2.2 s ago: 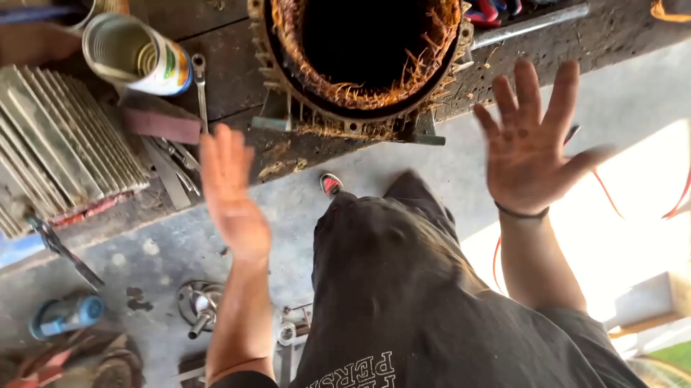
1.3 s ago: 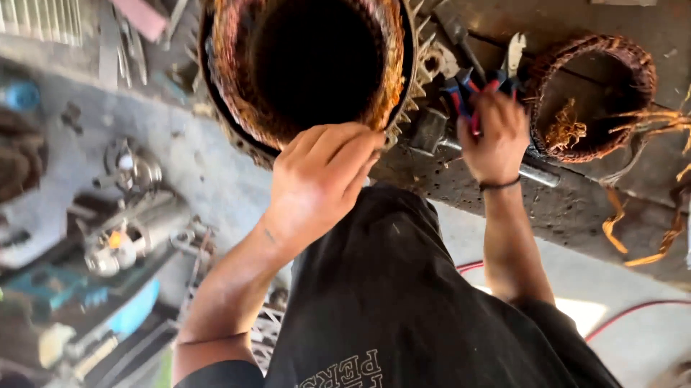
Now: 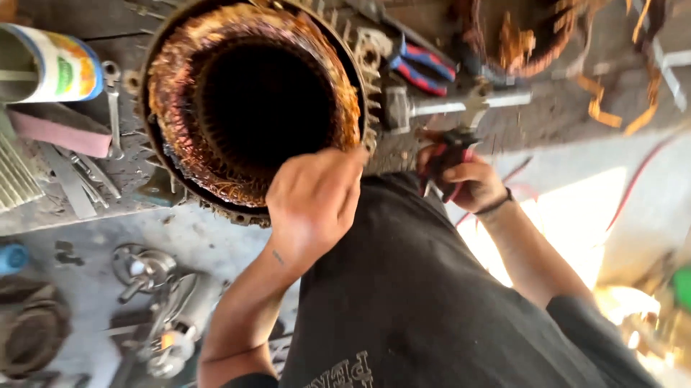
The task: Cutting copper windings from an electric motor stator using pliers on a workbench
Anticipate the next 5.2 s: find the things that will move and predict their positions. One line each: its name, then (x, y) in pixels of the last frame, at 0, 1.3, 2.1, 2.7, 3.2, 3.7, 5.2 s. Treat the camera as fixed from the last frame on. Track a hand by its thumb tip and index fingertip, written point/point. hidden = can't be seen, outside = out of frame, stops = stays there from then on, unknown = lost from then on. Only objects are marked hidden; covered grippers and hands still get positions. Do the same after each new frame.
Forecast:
red and black cutting pliers: (462, 136) (383, 46) (405, 78) (447, 154) (473, 123) (491, 115) (397, 108)
electric motor stator with copper windings: (257, 108) (267, 111) (253, 105) (249, 111) (258, 121) (268, 124) (268, 147)
clump of copper wire and insulation: hidden (350, 117) (351, 125) (374, 144) hidden hidden (356, 163)
left hand: (357, 166)/(364, 155) (348, 128)/(358, 131) (372, 135)/(323, 117) (385, 162)/(341, 119) (371, 157)/(342, 146) (349, 137)/(336, 165) (365, 180)/(343, 180)
right hand: (442, 179)/(419, 133) (379, 11)/(338, 16) (412, 66)/(410, 73) (492, 164)/(452, 178) (509, 139)/(463, 147) (505, 164)/(492, 147) (427, 95)/(415, 88)

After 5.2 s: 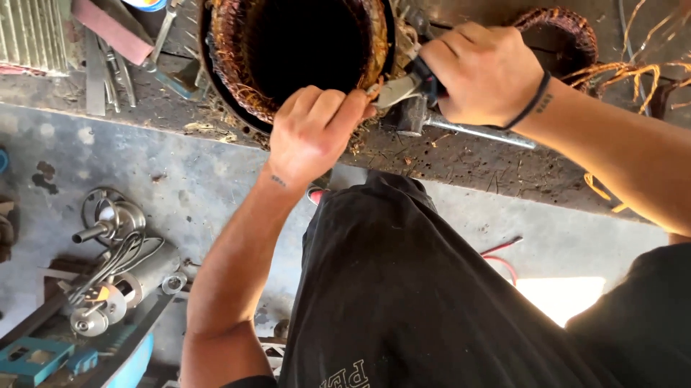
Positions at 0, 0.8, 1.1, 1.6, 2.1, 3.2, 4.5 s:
red and black cutting pliers: (419, 82) (422, 83) (418, 87) (418, 106) (387, 163) (406, 100) (390, 123)
electric motor stator with copper windings: (302, 45) (291, 22) (286, 17) (282, 34) (291, 25) (309, 28) (307, 1)
clump of copper wire and insulation: (373, 92) (391, 100) (400, 112) (380, 151) (352, 150) (313, 96) (324, 162)
left hand: (375, 107)/(355, 108) (381, 89)/(352, 102) (374, 83)/(337, 106) (391, 148)/(366, 97) (334, 135)/(341, 115) (347, 100)/(312, 105) (355, 145)/(347, 59)
right hand: (449, 78)/(440, 66) (435, 79)/(439, 64) (411, 92)/(420, 65) (414, 110)/(434, 84) (390, 175)/(403, 152) (434, 116)/(430, 65) (405, 124)/(402, 101)

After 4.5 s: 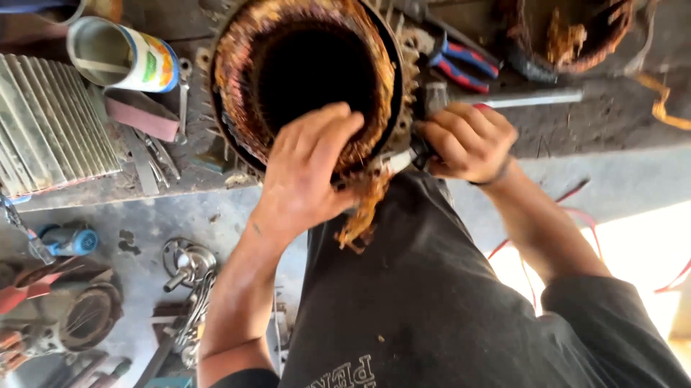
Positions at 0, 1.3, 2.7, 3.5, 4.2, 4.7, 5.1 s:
red and black cutting pliers: (417, 154) (344, 278) (480, 171) (381, 133) (401, 148) (400, 159) (405, 174)
electric motor stator with copper windings: (307, 84) (290, 105) (314, 98) (308, 88) stops
clump of copper wire and insulation: (363, 210) (216, 379) hidden hidden hidden hidden hidden
left hand: (389, 193)/(359, 118) (262, 342)/(205, 299) (370, 152)/(339, 162) (332, 167)/(330, 170) (328, 165)/(325, 169) (380, 206)/(355, 141) (381, 186)/(375, 159)
right hand: (433, 154)/(423, 127) (351, 257)/(335, 246) (474, 209)/(457, 192) (441, 118)/(376, 82) (429, 140)/(435, 129) (416, 160)/(416, 138) (411, 176)/(418, 155)

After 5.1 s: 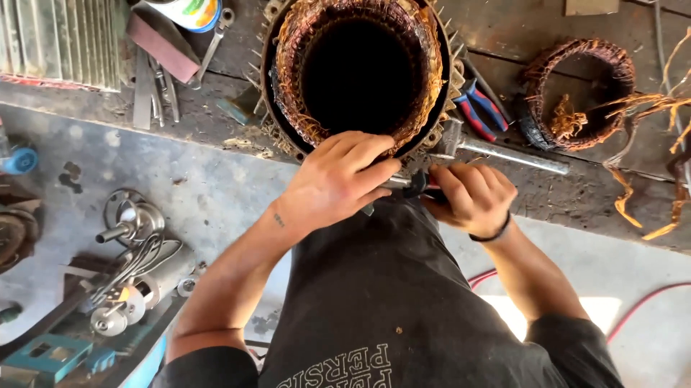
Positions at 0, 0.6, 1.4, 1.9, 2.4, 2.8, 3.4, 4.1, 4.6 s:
red and black cutting pliers: (417, 184) (419, 179) (419, 209) (422, 218) (432, 183) (434, 186) (420, 218) (449, 263) (460, 196)
electric motor stator with copper windings: (358, 73) (363, 70) (365, 76) (359, 75) (357, 74) (362, 74) (346, 67) (366, 72) (360, 85)
left hand: (394, 188)/(400, 160) (373, 173)/(377, 151) (354, 173)/(359, 112) (353, 165)/(346, 144) (351, 156)/(337, 149) (363, 166)/(339, 162) (359, 164)/(319, 175) (375, 179)/(366, 157) (366, 159)/(364, 163)
right hand: (421, 188)/(435, 170) (437, 201)/(443, 165) (439, 255)/(416, 203) (417, 255)/(423, 208) (436, 204)/(443, 169) (441, 215)/(442, 173) (418, 231)/(430, 195) (437, 278)/(416, 232) (466, 213)/(465, 178)

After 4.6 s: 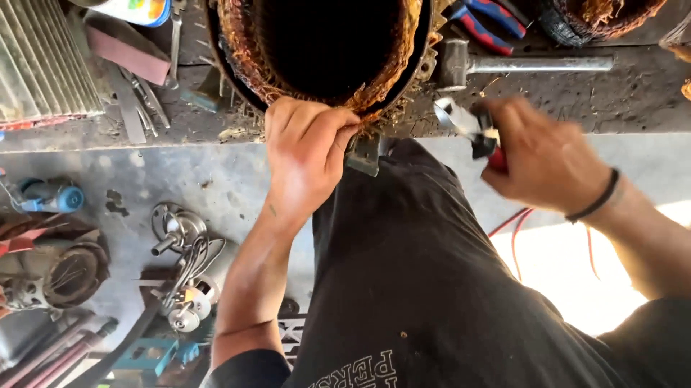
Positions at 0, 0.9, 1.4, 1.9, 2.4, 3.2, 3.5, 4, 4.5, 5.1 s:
red and black cutting pliers: (480, 131) (429, 103) (409, 110) (424, 114) (431, 119) (444, 158) (428, 121) (401, 123) (401, 129) (419, 144)
electric motor stator with copper windings: (324, 30) (307, 39) (303, 37) (309, 22) (315, 16) (312, 17) (305, 20) (305, 23) (314, 9) outside
left hand: (354, 117)/(353, 123) (338, 131)/(345, 129) (334, 131)/(344, 130) (339, 122)/(347, 125) (353, 112)/(351, 115) (314, 112)/(324, 127) (333, 114)/(331, 123) (322, 109)/(335, 126) (327, 117)/(342, 125) (354, 130)/(341, 103)
right hand: (491, 150)/(483, 109) (495, 85)/(451, 38) (451, 79)/(426, 47) (467, 88)/(458, 97) (467, 128)/(453, 99) (463, 168)/(464, 148) (477, 112)/(466, 69) (429, 109)/(410, 58) (438, 124)/(433, 126) (441, 157)/(419, 122)

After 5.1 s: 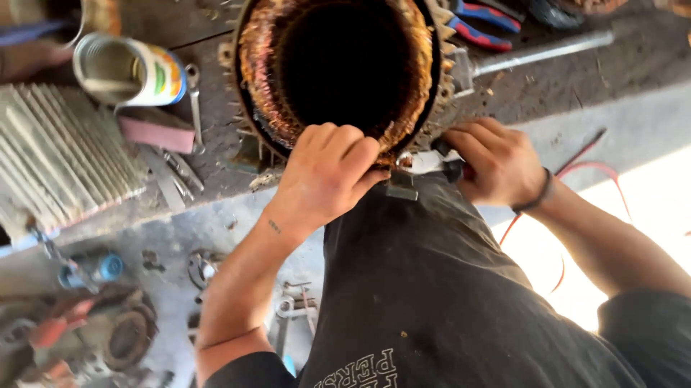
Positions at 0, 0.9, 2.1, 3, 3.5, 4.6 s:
red and black cutting pliers: (445, 162) (433, 168) outside (393, 215) (393, 197) (373, 204)
electric motor stator with copper windings: (339, 67) (309, 83) (341, 122) (322, 82) (320, 75) hidden
left hand: (387, 168)/(373, 150) (329, 144)/(275, 134) (336, 73)/(311, 87) (358, 134)/(360, 134) (339, 167)/(352, 191) unknown
right hand: (468, 169)/(441, 142) (450, 194)/(457, 193) outside (378, 246)/(427, 212) (395, 235)/(425, 179) (365, 232)/(377, 236)

